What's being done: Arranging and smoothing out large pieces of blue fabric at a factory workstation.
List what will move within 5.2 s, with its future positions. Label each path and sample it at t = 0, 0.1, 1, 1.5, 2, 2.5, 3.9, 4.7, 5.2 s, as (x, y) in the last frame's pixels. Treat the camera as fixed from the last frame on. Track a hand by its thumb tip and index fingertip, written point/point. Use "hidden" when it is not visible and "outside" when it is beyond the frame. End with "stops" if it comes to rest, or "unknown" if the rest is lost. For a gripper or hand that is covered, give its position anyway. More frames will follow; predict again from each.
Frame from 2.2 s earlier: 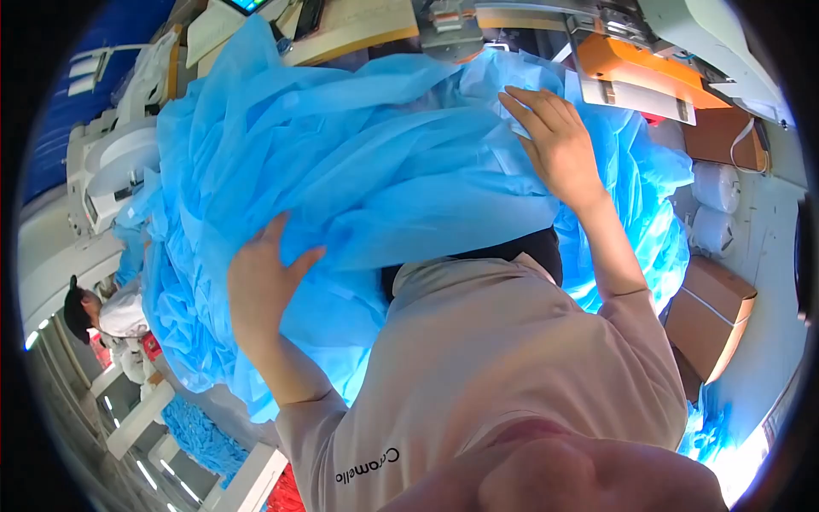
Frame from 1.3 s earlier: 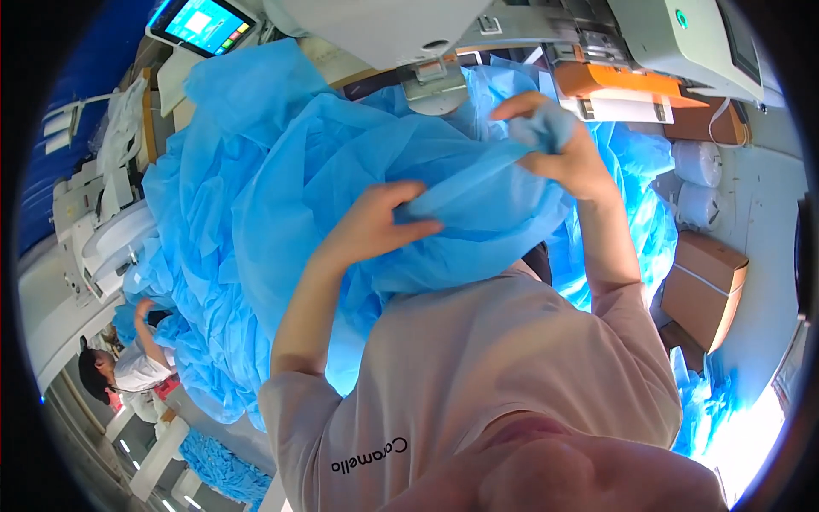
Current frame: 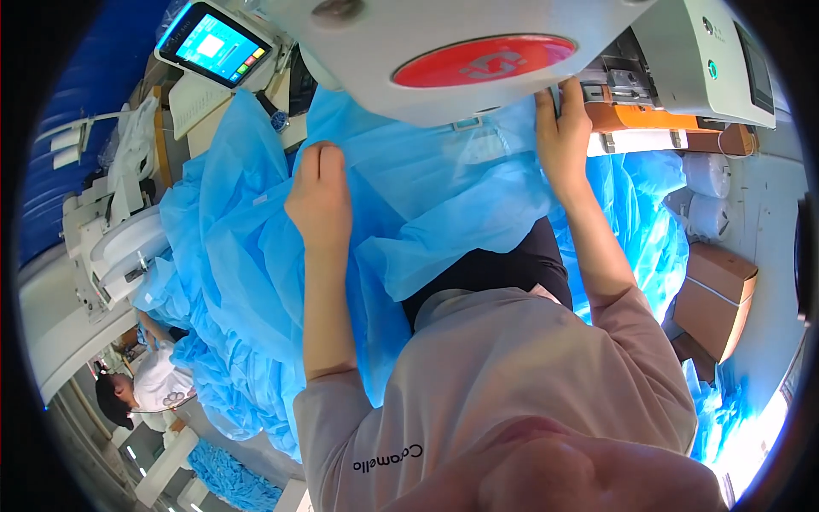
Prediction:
light blue fabric piece: (429, 192) (429, 193) (397, 211) (507, 205) (472, 187) (439, 200) (490, 205) (425, 210) (398, 214)
left hand: (332, 168)/(333, 159) (328, 177)/(325, 164) (261, 266)/(254, 248) (371, 179)/(381, 167) (369, 203)/(363, 203) (288, 202)/(282, 198) (367, 175)/(374, 174) (319, 202)/(318, 186) (274, 221)/(270, 205)
right hand: (536, 90)/(545, 84) (538, 103)/(549, 92) (499, 130)/(504, 97) (641, 142)/(650, 136) (639, 111)/(663, 108) (534, 95)/(540, 77) (635, 119)/(649, 118) (552, 94)/(562, 80) (508, 115)/(521, 99)

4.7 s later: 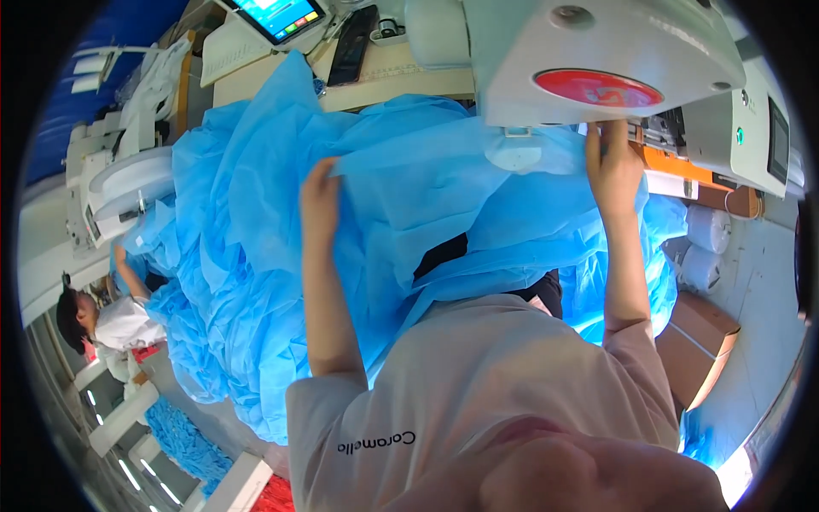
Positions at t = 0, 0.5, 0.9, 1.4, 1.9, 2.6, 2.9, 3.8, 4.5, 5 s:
light blue fabric piece: (448, 205) (425, 202) (493, 209) (512, 203) (466, 213) (486, 222) (512, 206) hidden hidden hidden
light blue fabric piece: hidden hidden hidden hidden hidden (283, 325) (326, 348) (299, 338) (369, 292) (389, 271)
left hand: (340, 176)/(342, 160) (293, 185)/(292, 167) (364, 155)/(373, 136) (409, 151)/(423, 140) (399, 176)/(371, 162) (307, 378)/(308, 376) (387, 351)/(388, 350) (276, 374)/(259, 367) (437, 338)/(427, 331) (389, 299)/(384, 289)
right hand: (590, 123)/(602, 112) (548, 132)/(564, 120) (613, 175)/(605, 173) (650, 149)/(661, 145) (587, 163)/(596, 140) (626, 142)/(643, 140) (552, 225)/(558, 204) (309, 207)/(271, 215) (488, 283)/(451, 282) (476, 300)/(446, 276)

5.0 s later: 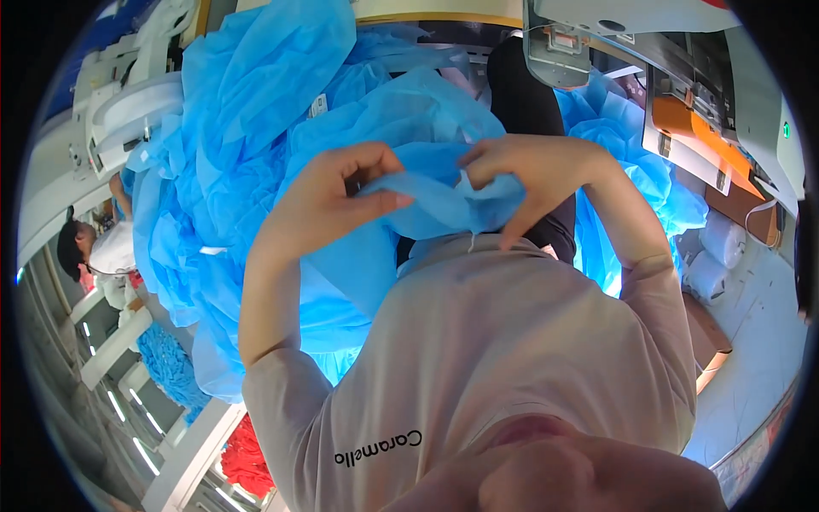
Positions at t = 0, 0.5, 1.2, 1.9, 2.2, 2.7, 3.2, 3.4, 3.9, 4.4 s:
light blue fabric piece: (403, 173) (484, 173) (484, 111) (411, 147) (426, 123) (560, 142) (511, 115) (495, 117) (491, 115) (533, 131)
left hand: (398, 203)/(394, 191) (457, 162)/(445, 147) (435, 46)/(441, 37) (326, 99)/(314, 95) (301, 124)/(309, 99) (438, 58)/(466, 46) (430, 52)/(434, 38) (410, 52)/(409, 45) (461, 36)/(465, 31) (552, 123)/(535, 137)
right hand: (496, 225)/(467, 192) (650, 182)/(607, 145) (614, 67)/(612, 60) (635, 77)/(636, 82) (596, 67)/(614, 47) (693, 159)/(699, 159) (711, 126)/(737, 143) (653, 105)/(662, 103) (622, 68)/(635, 67) (594, 164)/(600, 146)

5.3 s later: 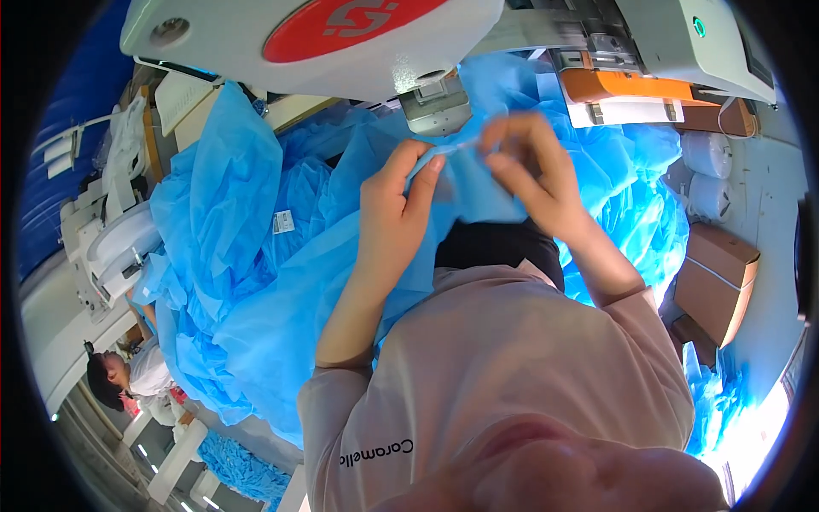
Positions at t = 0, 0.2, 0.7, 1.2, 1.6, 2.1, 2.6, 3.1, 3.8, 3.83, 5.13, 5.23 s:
light blue fabric piece: (442, 198) (438, 199) (436, 243) (412, 212) (419, 205) (415, 185) (389, 206) (383, 207) (466, 176) (457, 177) (397, 222) (404, 209)
left hand: (444, 157)/(441, 150) (452, 174)/(451, 174) (456, 362)/(449, 355) (477, 237)/(463, 232) (373, 179)/(356, 183) (361, 134)/(348, 128) (303, 218)/(292, 215) (288, 259)/(290, 258) (356, 146)/(356, 140) (356, 143)/(357, 139) (331, 227)/(321, 222) (330, 224)/(324, 221)
right hand: (491, 163)/(493, 156) (472, 178)/(474, 166) (502, 323)/(513, 334) (513, 268)/(521, 233) (520, 124)/(524, 128) (515, 69)/(523, 64) (483, 79)/(495, 50) (489, 69)/(505, 61) (619, 104)/(624, 105) (617, 100)/(623, 100) (509, 67)/(511, 40) (487, 82)/(490, 56)

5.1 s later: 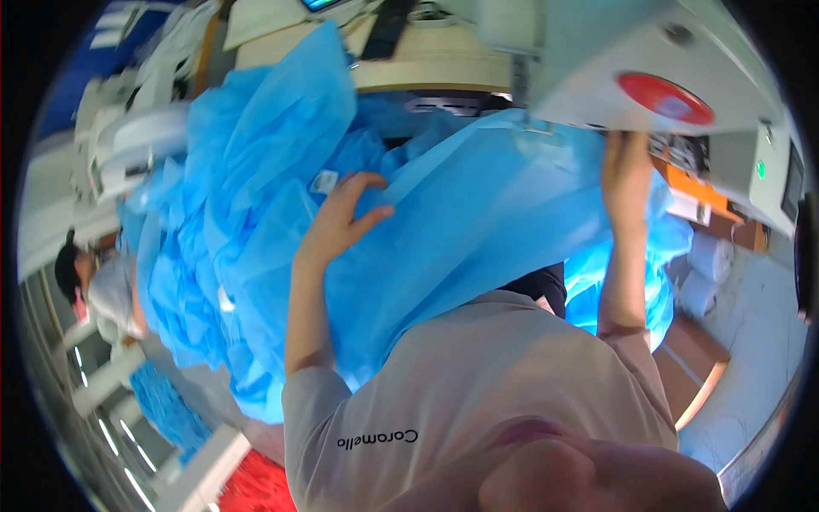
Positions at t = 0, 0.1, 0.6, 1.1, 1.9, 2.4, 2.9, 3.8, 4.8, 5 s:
light blue fabric piece: (461, 224) (471, 215) (518, 236) (523, 204) (492, 182) (490, 216) hidden hidden hidden hidden
light blue fabric piece: hidden hidden hidden hidden hidden (302, 293) (321, 286) (402, 288) (477, 230) (480, 207)
left hand: (385, 205)/(376, 196) (382, 201)/(377, 196) (408, 156)/(414, 139) (447, 128)/(452, 129) (518, 212)/(519, 200) (302, 252)/(292, 250) (364, 220)/(361, 214) (388, 339)/(369, 335) (463, 167)/(486, 149) (472, 125)/(491, 115)
right hand: (606, 131)/(617, 110) (586, 135)/(596, 115) (664, 198)/(656, 197) (678, 162)/(690, 166) (635, 146)/(641, 143) (577, 226)/(579, 208) (610, 311)/(613, 307) (487, 237)/(458, 199) (574, 141)/(567, 143) (593, 127)/(583, 129)

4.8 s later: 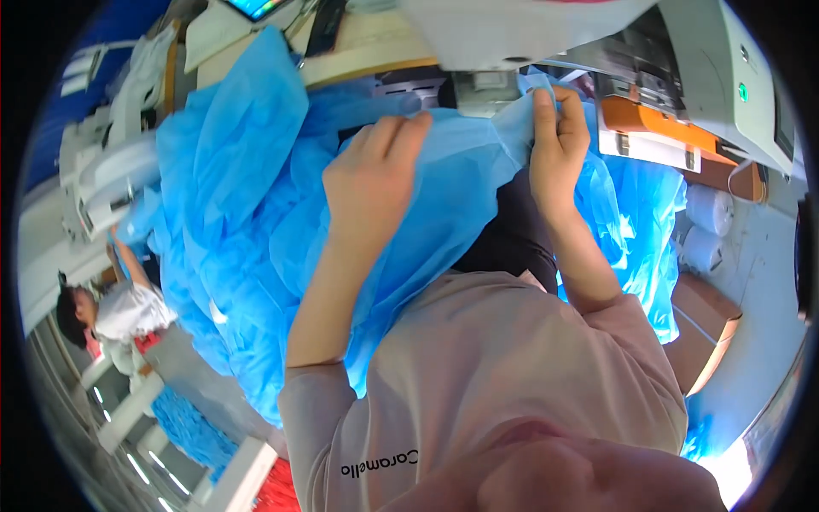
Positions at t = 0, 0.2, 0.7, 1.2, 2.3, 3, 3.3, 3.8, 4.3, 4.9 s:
light blue fabric piece: (429, 205) (432, 181) (422, 190) (389, 188) (488, 159) (386, 216) (370, 204) (453, 181) (488, 168) (445, 176)
left hand: (404, 142)/(421, 119) (409, 98)/(426, 83) (355, 214)/(352, 209) (257, 207)/(254, 192) (363, 119)/(375, 111) (299, 207)/(297, 204) (255, 205)/(253, 185) (297, 147)/(309, 130) (347, 127)/(360, 121) (325, 199)/(323, 195)
right hand: (523, 94)/(517, 98) (546, 78)/(538, 82) (558, 63)/(553, 63) (545, 71)/(558, 59) (646, 102)/(657, 102) (566, 62)/(574, 43) (553, 71)/(561, 63) (624, 129)/(610, 127) (653, 127)/(661, 126) (565, 69)/(575, 58)

